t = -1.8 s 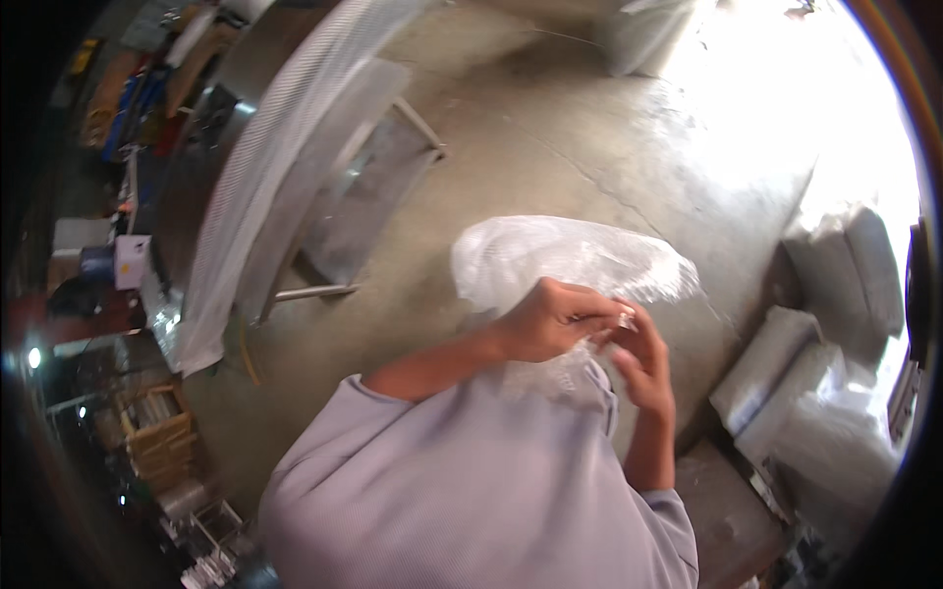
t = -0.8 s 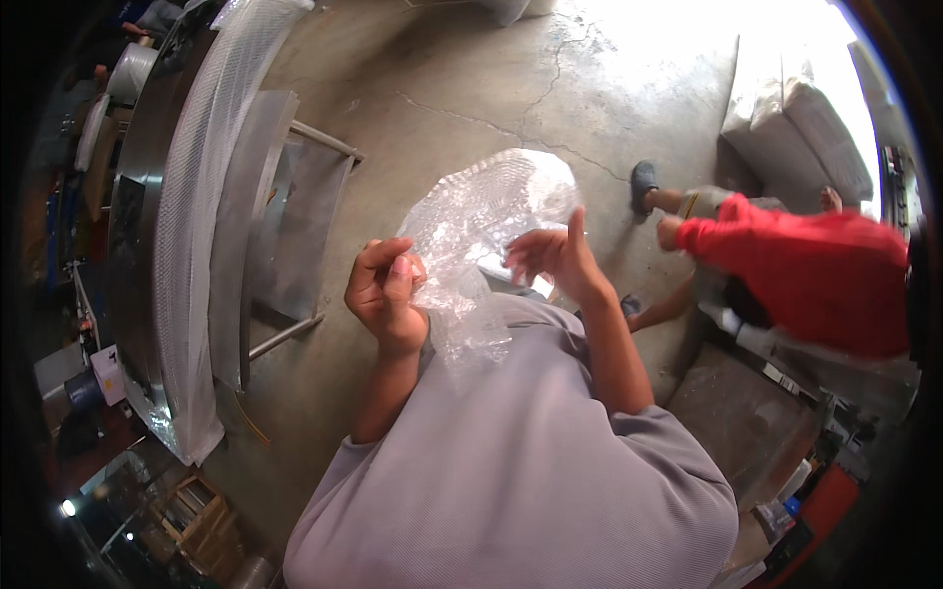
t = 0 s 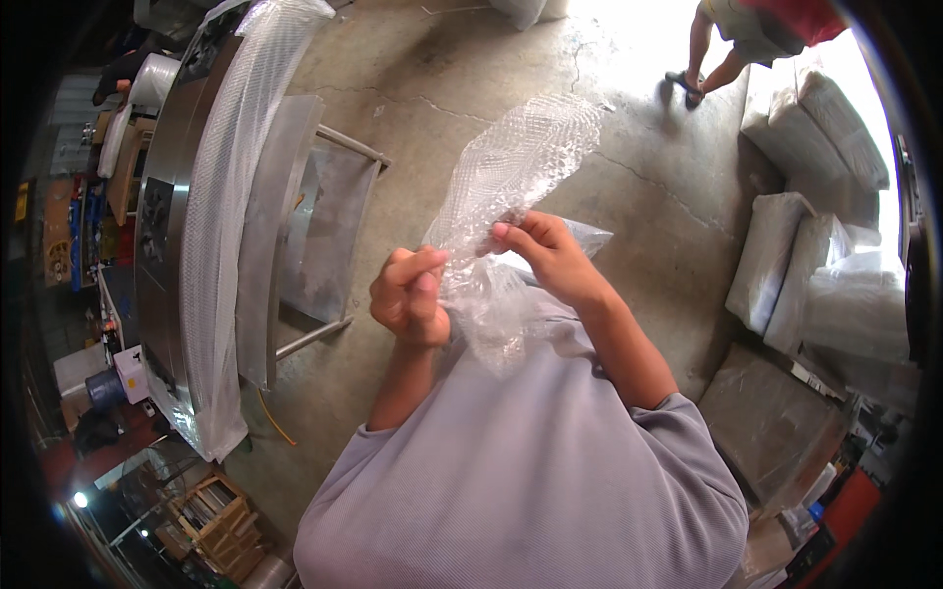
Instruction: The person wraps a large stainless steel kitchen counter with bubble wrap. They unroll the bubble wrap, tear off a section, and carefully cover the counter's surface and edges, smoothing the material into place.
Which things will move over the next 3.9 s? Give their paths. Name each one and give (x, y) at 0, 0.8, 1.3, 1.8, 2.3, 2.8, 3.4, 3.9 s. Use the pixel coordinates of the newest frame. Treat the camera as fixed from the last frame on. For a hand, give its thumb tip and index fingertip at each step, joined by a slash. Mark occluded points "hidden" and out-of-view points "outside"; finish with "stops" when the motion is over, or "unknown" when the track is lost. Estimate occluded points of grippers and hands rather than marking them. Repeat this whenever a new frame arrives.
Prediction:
large sheet of bubble wrap: (501, 206) (522, 199) (524, 223) (544, 207) (552, 220) (527, 203) (528, 213) (518, 225)
left hand: (421, 274)/(434, 245) (441, 195)/(460, 231) (352, 201)/(326, 189) (575, 238)/(561, 202) (559, 253)/(565, 221) (546, 242)/(547, 219) (536, 250)/(561, 217) (566, 278)/(569, 250)
right hand: (498, 228)/(488, 247) (582, 212)/(568, 228) (640, 201)/(630, 222) (613, 212)/(600, 219) (608, 237)/(602, 239) (554, 289)/(568, 264) (566, 276)/(588, 263) (591, 283)/(594, 286)

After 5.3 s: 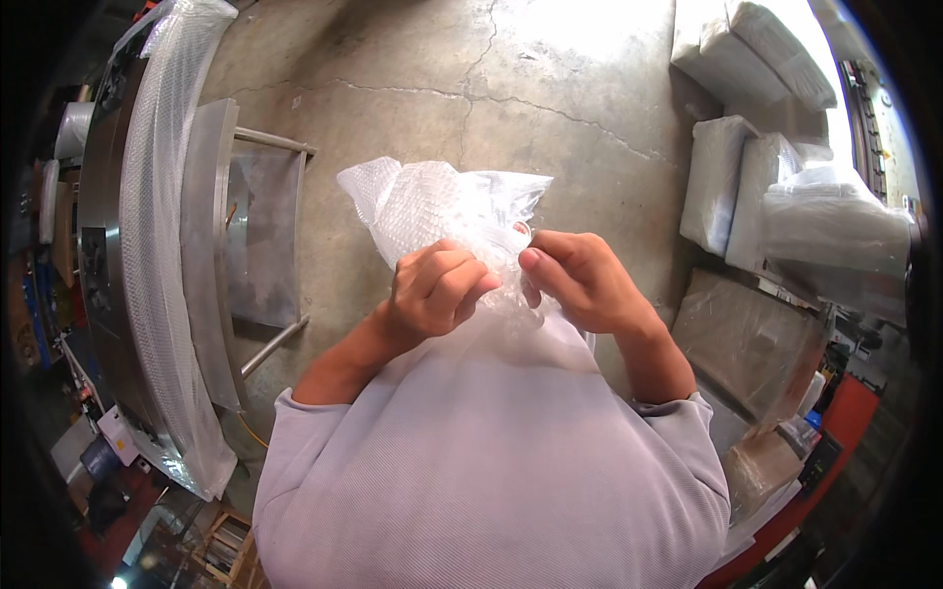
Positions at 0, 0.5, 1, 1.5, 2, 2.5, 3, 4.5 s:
large sheet of bubble wrap: (442, 214) (458, 205) (443, 207) (508, 223) (494, 200) (520, 220) (483, 173) (442, 185)
thin strip of clear tape: hidden (525, 239) (544, 240) (608, 248) (634, 243) (635, 241) (639, 216) (595, 223)
left hand: (500, 270)/(480, 262) (417, 245)/(412, 235) (418, 257)/(406, 248) (547, 246)/(536, 183) (556, 265)/(560, 248) (566, 238)/(543, 191) (547, 227)/(540, 214) (523, 260)/(511, 237)
right hand: (524, 248)/(534, 278) (562, 242)/(570, 269) (618, 229)/(633, 248) (631, 245)/(641, 258) (697, 219)/(684, 251) (686, 238)/(669, 263) (702, 221)/(686, 245) (685, 171)/(687, 207)

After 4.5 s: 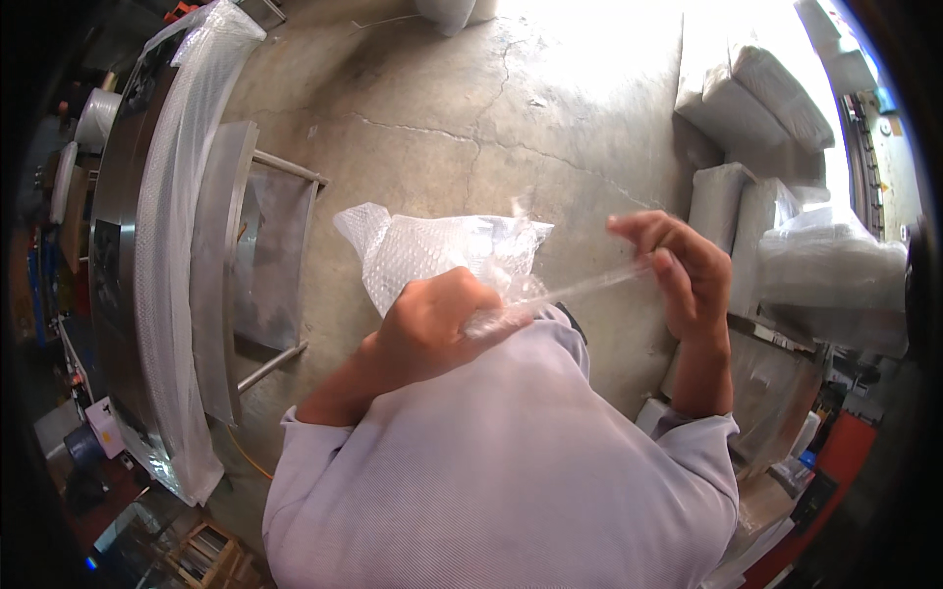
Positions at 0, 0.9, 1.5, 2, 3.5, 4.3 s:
large sheet of bubble wrap: (442, 250) (422, 245) (403, 265) (360, 288) (510, 250) (516, 235)
thin strip of clear tape: (575, 290) (528, 301) (547, 344) (560, 328) (548, 145) (459, 139)
left hand: (510, 319)/(500, 299) (471, 331)/(463, 311) (477, 366)/(482, 343) (483, 365)/(475, 345) (490, 289)/(487, 271) (506, 243)/(502, 190)
right hand: (659, 244)/(660, 275) (552, 316)/(576, 298) (578, 372)/(610, 349) (630, 343)/(619, 318) (629, 138)/(568, 115) (520, 252)/(532, 245)

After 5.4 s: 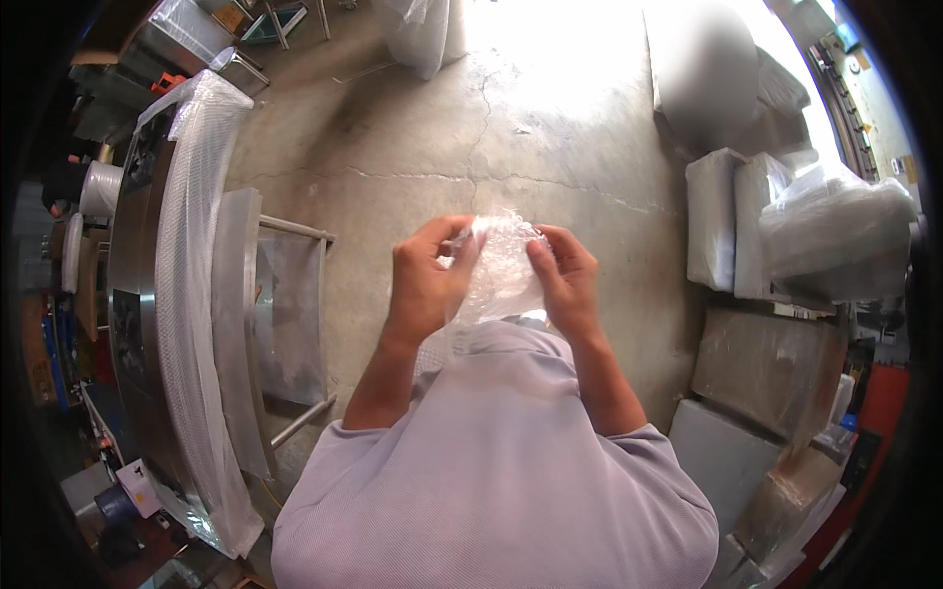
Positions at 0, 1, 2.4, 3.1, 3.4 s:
large sheet of bubble wrap: (498, 272) (499, 199) (400, 167) (476, 259) (499, 288)
left hand: (481, 239)/(481, 223) (495, 227)/(470, 205) (58, 216)/(42, 222) (486, 470)/(485, 457) (433, 455)/(422, 449)
right hand: (530, 246)/(528, 233) (566, 75)/(579, 71) unknown

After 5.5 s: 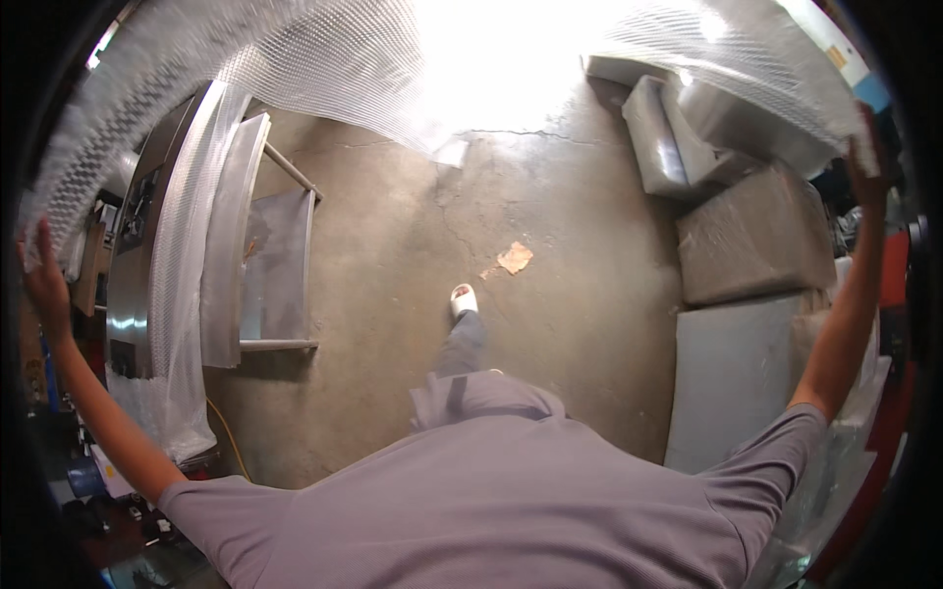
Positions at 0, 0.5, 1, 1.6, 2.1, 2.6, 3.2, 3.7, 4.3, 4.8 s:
large sheet of bubble wrap: (442, 52) (438, 355) (426, 410) (486, 500) outside (266, 516) (214, 234) (280, 121) (320, 15) (394, 13)
left hand: (47, 237)/(39, 216) (162, 377)/(159, 361) (212, 441)/(210, 428) (221, 506)/(216, 495) (147, 472)/(141, 453) (152, 403)/(158, 325) (147, 155)/(169, 122) (242, 30)/(259, 23) outside outside
right hand: (852, 134)/(863, 103) (705, 375)/(704, 374) (655, 464)/(658, 459) (664, 538)/(670, 534) (740, 550)/(744, 528) (172, 422)/(150, 408) (176, 141)/(196, 89) (257, 20)/(282, 8) outside (421, 17)/outside

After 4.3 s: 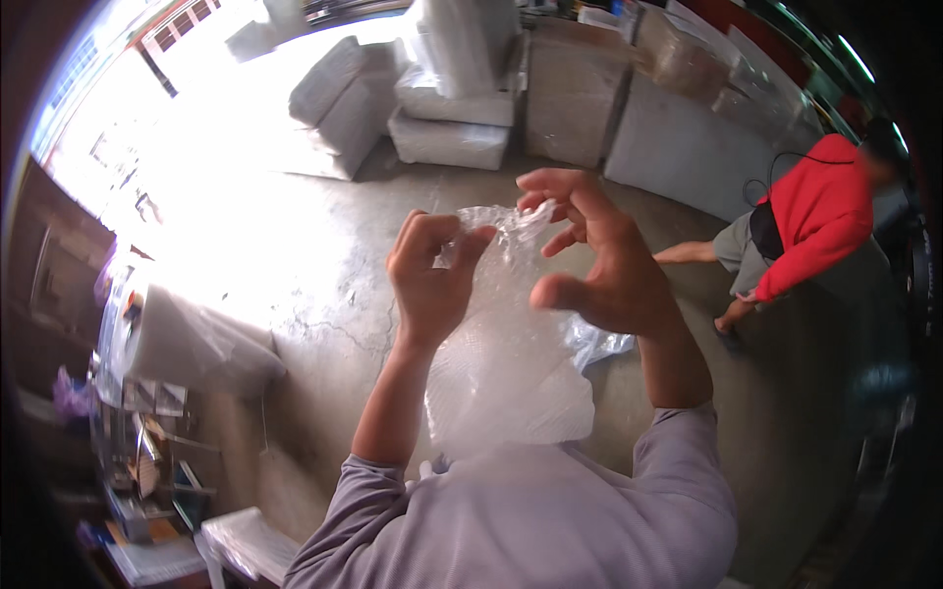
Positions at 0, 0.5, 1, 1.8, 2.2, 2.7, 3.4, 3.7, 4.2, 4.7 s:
large sheet of bubble wrap: (508, 346) (504, 249) (452, 260) (502, 404) (511, 421) (484, 415) (423, 391) (407, 396) (406, 415) (398, 412)
left hand: (485, 231)/(460, 235) (481, 137)/(473, 150) (456, 72)/(450, 80) (502, 64)/(501, 91) (526, 69)/(531, 93) (530, 294)/(524, 293) (513, 290)/(512, 288) (507, 284)/(506, 283) (490, 341)/(490, 335) (487, 346)/(486, 342)
right hand: (519, 287)/(528, 185) (580, 209)/(593, 159) (465, 390)/(491, 361) (637, 585)/(655, 582) (633, 588)/(643, 569) (532, 550)/(540, 555) (403, 520)/(399, 525) (384, 525)/(391, 530) (363, 520)/(370, 523) (353, 533)/(356, 534)

